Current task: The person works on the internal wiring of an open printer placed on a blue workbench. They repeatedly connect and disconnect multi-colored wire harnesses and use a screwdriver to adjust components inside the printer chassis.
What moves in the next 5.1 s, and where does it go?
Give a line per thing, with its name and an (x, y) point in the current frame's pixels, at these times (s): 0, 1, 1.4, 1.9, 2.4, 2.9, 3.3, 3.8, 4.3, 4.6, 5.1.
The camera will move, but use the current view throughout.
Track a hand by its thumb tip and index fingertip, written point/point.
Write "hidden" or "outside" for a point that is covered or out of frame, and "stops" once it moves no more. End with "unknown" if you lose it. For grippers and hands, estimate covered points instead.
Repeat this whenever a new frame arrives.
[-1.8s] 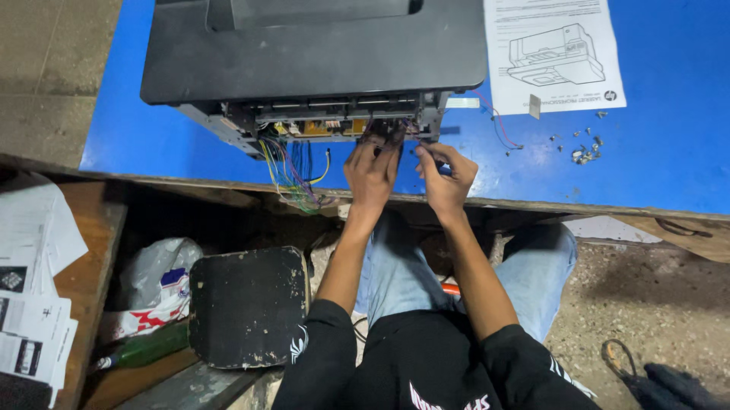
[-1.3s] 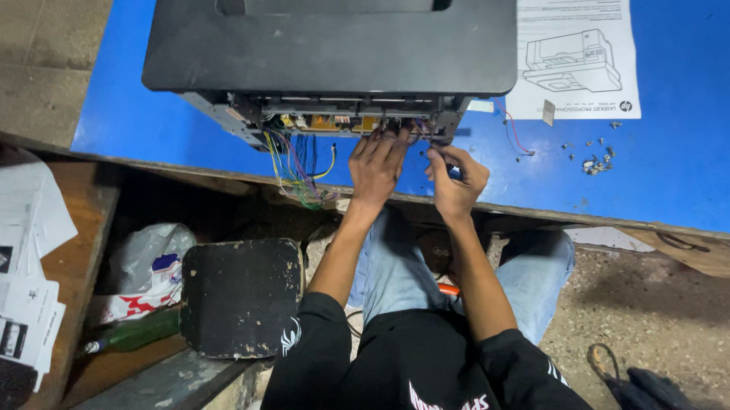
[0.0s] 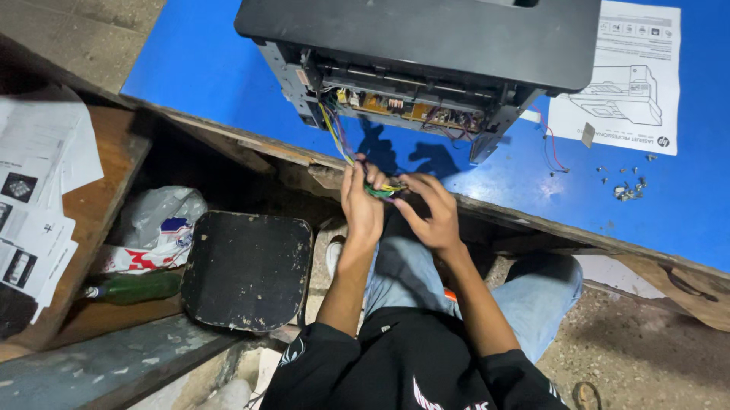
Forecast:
yellow wire harness: (351, 159) (377, 158) (378, 150) (379, 116) (363, 146) (371, 155) (374, 149) (367, 148) (372, 148) (365, 161) (360, 160)
green wire harness: (376, 190) (353, 170) (353, 170) (353, 170) (353, 170) (353, 170) (353, 170) (368, 179) (361, 183) (347, 167) (333, 178)
purple wire harness: (343, 142) (351, 151) (351, 151) (351, 151) (351, 151) (351, 151) (351, 151) (358, 156) (357, 160) (348, 159) (335, 161)
left hand: (356, 162)/(363, 157) (421, 187)/(418, 173) (426, 159)/(429, 152) (427, 114)/(425, 104) (420, 145)/(421, 138) (423, 195)/(416, 190) (354, 191)/(349, 183) (373, 191)/(377, 186) (366, 194)/(372, 189) (348, 193)/(364, 185) (341, 190)/(353, 192)
right hand: (398, 202)/(406, 181) (430, 175)/(437, 167) (452, 170)/(462, 159) (453, 181)/(459, 166) (447, 194)/(447, 184) (409, 182)/(408, 168) (412, 173)/(413, 154) (405, 187)/(397, 178) (406, 185)/(404, 172) (395, 199)/(389, 193) (400, 189)/(398, 181)

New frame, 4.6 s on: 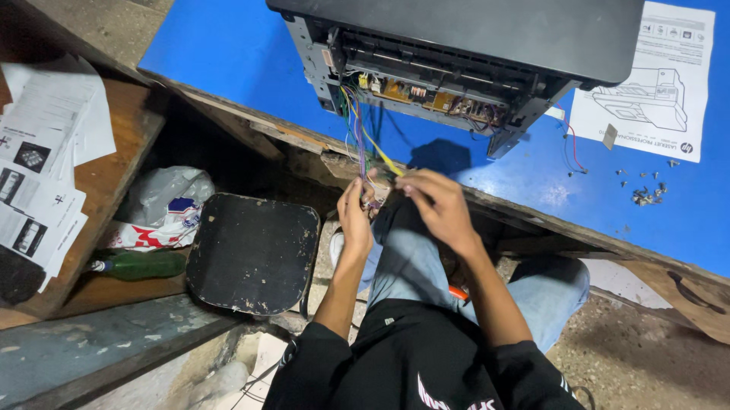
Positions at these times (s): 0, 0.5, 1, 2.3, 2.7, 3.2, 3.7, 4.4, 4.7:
yellow wire harness: (379, 149) (373, 148) (384, 132) (349, 107) stops
green wire harness: (360, 154) (345, 164) (376, 144) (401, 147) hidden hidden hidden hidden hidden
purple wire harness: (362, 146) (349, 147) (335, 139) (366, 116) stops
green wire harness: hidden hidden (314, 163) (358, 126) stops
left hand: (357, 182)/(374, 175) (350, 178)/(362, 181) (315, 168)/(315, 164) (409, 157)/(385, 137) (443, 156)/(448, 149) (443, 106)/(444, 97) (435, 109)/(440, 102) (429, 117)/(426, 118) (438, 113)/(434, 115)
right hand: (406, 189)/(401, 182) (412, 180)/(410, 172) (437, 157)/(429, 152) (434, 169)/(438, 160) (458, 157)/(481, 136) (451, 161)/(472, 139) (449, 165)/(467, 143) stops

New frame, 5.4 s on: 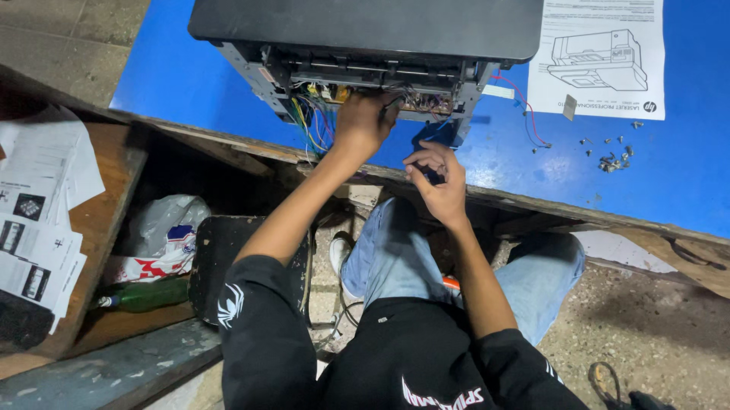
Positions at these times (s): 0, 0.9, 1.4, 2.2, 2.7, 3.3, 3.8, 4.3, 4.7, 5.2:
purple wire harness: (321, 131) (321, 131) (321, 131) (321, 131) (324, 131) (339, 148) (335, 151) (324, 143) (322, 133) (321, 123)
left hand: (398, 105)/(395, 98) (396, 129)/(395, 108) (392, 124)/(403, 99) (389, 129)/(398, 105) (374, 157)/(371, 152) (401, 166)/(401, 156) (399, 163)/(404, 151) (395, 147)/(405, 134) (390, 109)/(392, 102) (388, 119)/(404, 103)
right hand: (409, 169)/(422, 143) (410, 164)/(423, 140) (409, 168)/(420, 143) (408, 167)/(417, 144) (404, 167)/(409, 151) (410, 162)/(412, 156) (408, 170)/(410, 165) (421, 163)/(422, 158) stops

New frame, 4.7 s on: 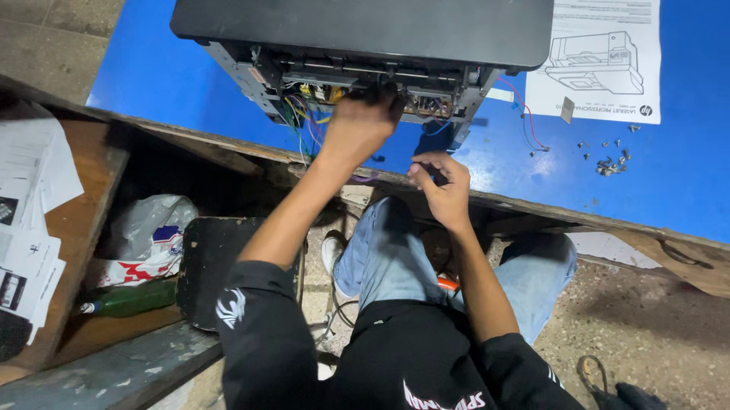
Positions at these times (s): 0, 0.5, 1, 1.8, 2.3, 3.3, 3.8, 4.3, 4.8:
yellow wire harness: (297, 116) (297, 116) (297, 116) (297, 116) (297, 116) (315, 151) (320, 154) (312, 141) (312, 141)
red wire harness: (363, 178) (363, 178) hidden hidden hidden (334, 186) (385, 135) hidden hidden
left hand: (386, 110)/(388, 103) (384, 121)/(401, 105) (390, 126)/(403, 102) (394, 109)/(388, 107) (389, 113)/(392, 114) (326, 154)/(308, 152) (355, 202)/(347, 189) (398, 134)/(402, 121) (389, 112)/(391, 99)
right hand: (415, 167)/(416, 161) (416, 169)/(417, 162) (412, 172)/(413, 167) (404, 166)/(409, 149) (402, 142)/(414, 111) (345, 194)/(342, 185) (410, 144)/(403, 142) (410, 127)/(412, 111) (400, 140)/(420, 104)

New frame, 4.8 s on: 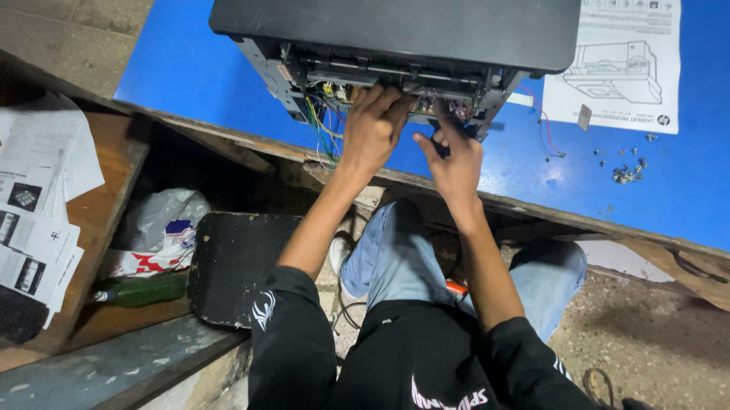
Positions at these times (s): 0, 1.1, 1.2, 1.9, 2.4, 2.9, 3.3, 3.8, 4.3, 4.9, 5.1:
red wire harness: hidden hidden hidden hidden (358, 126) (391, 122) (384, 129) (398, 164) stops
green wire harness: (325, 146) (325, 146) (325, 146) (325, 146) (325, 146) (325, 146) (342, 152) (332, 147) (359, 122) (332, 112) (333, 111)
white wire harness: (318, 146) (318, 146) (318, 146) (318, 146) (318, 146) (318, 146) (326, 149) (331, 145) (334, 137) stops
left hand: (408, 110)/(410, 96) (411, 117)/(412, 104) (415, 115)/(415, 104) (425, 110)/(422, 102) (425, 158)/(425, 147) (327, 167)/(320, 161) (363, 181)/(363, 173) (367, 183)/(371, 176) (345, 177)/(314, 171) (404, 113)/(412, 94) (406, 115)/(416, 96)
right hand: (416, 139)/(437, 103) (413, 142)/(439, 101) (422, 136)/(443, 107) (424, 137)/(450, 105) (429, 148)/(430, 135) (434, 141)/(438, 142) (427, 146)/(435, 143) (382, 185)/(381, 170) (419, 136)/(426, 126) (432, 117)/(443, 106) (426, 123)/(441, 105)

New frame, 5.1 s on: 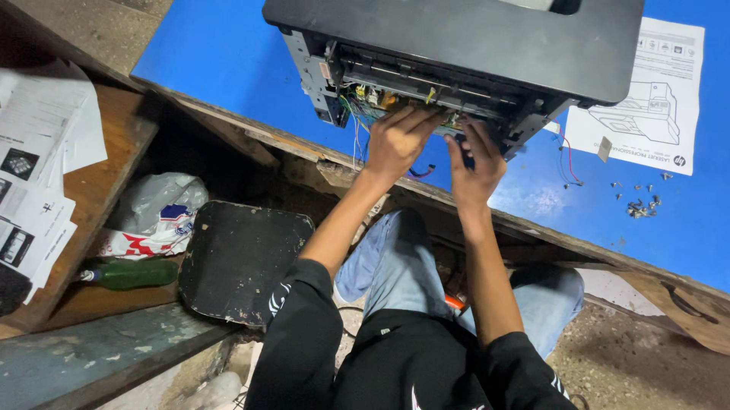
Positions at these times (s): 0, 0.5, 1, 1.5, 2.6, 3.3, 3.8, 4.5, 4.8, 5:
red wire harness: (419, 174) (419, 174) (419, 174) (419, 174) (384, 156) (409, 149) (383, 158) (379, 148) stops
green wire harness: (365, 115) (363, 114) (362, 114) (364, 112) (386, 120) stops
white wire harness: (356, 141) (356, 141) (356, 141) (356, 141) (356, 141) (356, 141) (363, 152) stops
left hand: (432, 128)/(444, 111) (432, 127)/(442, 114) (434, 131)/(448, 114) (434, 132)/(445, 118) (372, 186)/(369, 180) (350, 175)/(340, 158) (387, 176)/(389, 180) (392, 187)/(405, 188) (395, 187)/(410, 188) (402, 184)/(414, 182)
right hand: (447, 139)/(465, 123) (441, 139)/(457, 121) (438, 141)/(457, 119) (440, 137)/(456, 119) (426, 190)/(429, 175) (455, 174)/(457, 169) (427, 190)/(426, 183) (414, 201)/(417, 194) (416, 196)/(423, 185) (419, 191)/(425, 183)

